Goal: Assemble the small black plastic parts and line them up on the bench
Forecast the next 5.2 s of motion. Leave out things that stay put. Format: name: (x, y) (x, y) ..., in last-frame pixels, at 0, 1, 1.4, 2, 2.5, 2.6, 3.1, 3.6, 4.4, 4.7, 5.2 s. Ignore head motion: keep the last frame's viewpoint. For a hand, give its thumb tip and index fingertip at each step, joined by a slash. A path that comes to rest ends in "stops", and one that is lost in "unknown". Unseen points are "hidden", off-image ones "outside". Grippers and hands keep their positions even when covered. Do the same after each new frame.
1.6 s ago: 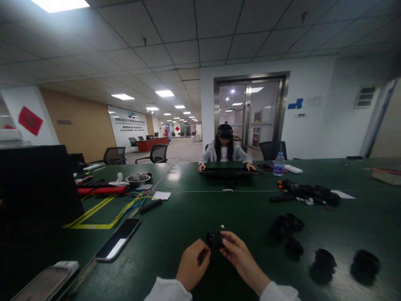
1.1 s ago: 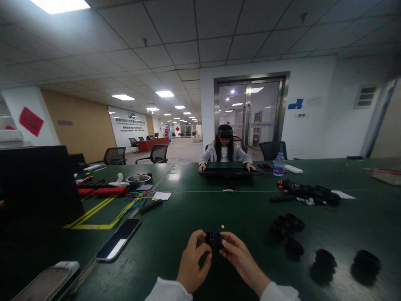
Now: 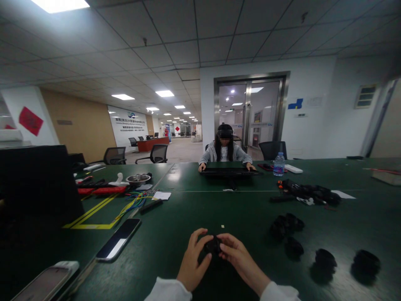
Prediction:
left hand: (210, 254)/(213, 238) (212, 257)/(212, 244) (210, 253)/(213, 254) (212, 258)/(218, 252) (214, 259)/(217, 238) (213, 257)/(213, 233) (211, 249)/(210, 238) (208, 246)/(209, 236) (210, 249)/(209, 235) (209, 252)/(208, 233) (211, 254)/(208, 233)

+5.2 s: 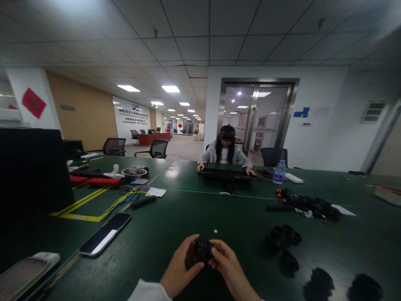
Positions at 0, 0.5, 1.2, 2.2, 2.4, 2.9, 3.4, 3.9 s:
left hand: (201, 262)/(200, 238) (201, 258)/(199, 244) (200, 258)/(199, 239) (198, 253)/(199, 238) (200, 258)/(201, 238) (200, 255)/(200, 244) (199, 260)/(201, 238) (200, 255)/(201, 242)

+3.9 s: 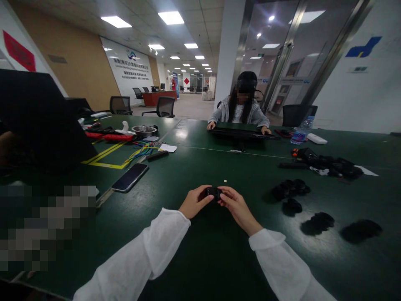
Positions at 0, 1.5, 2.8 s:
small black plastic part: (213, 194) (213, 193) (226, 189)
left hand: (213, 196)/(213, 187) (211, 192)/(209, 185) (202, 182)/(204, 191)
right hand: (222, 195)/(219, 189) (220, 197)/(219, 189) (234, 188)/(232, 184)

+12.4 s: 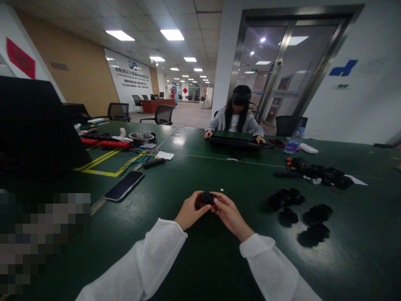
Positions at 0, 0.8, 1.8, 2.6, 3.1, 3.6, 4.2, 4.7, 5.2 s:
left hand: (209, 206)/(207, 194) (206, 200)/(204, 204) (200, 195)/(204, 211) (206, 202)/(206, 196) (207, 205)/(208, 192) (206, 199)/(203, 206) (207, 205)/(208, 195) (206, 202)/(205, 193) (207, 202)/(203, 205)

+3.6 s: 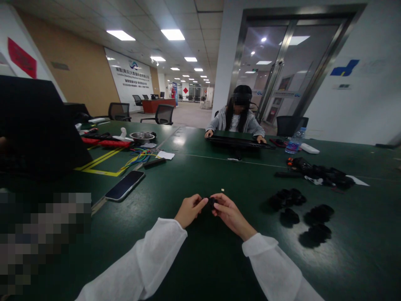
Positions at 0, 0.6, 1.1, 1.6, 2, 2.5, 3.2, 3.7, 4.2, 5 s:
left hand: (206, 199)/(204, 206) (208, 205)/(209, 195) (207, 202)/(206, 193) (208, 202)/(204, 205) (209, 205)/(207, 193) (206, 200)/(206, 194) (206, 199)/(204, 208) (206, 205)/(209, 191) (208, 202)/(207, 204) (205, 198)/(203, 214)

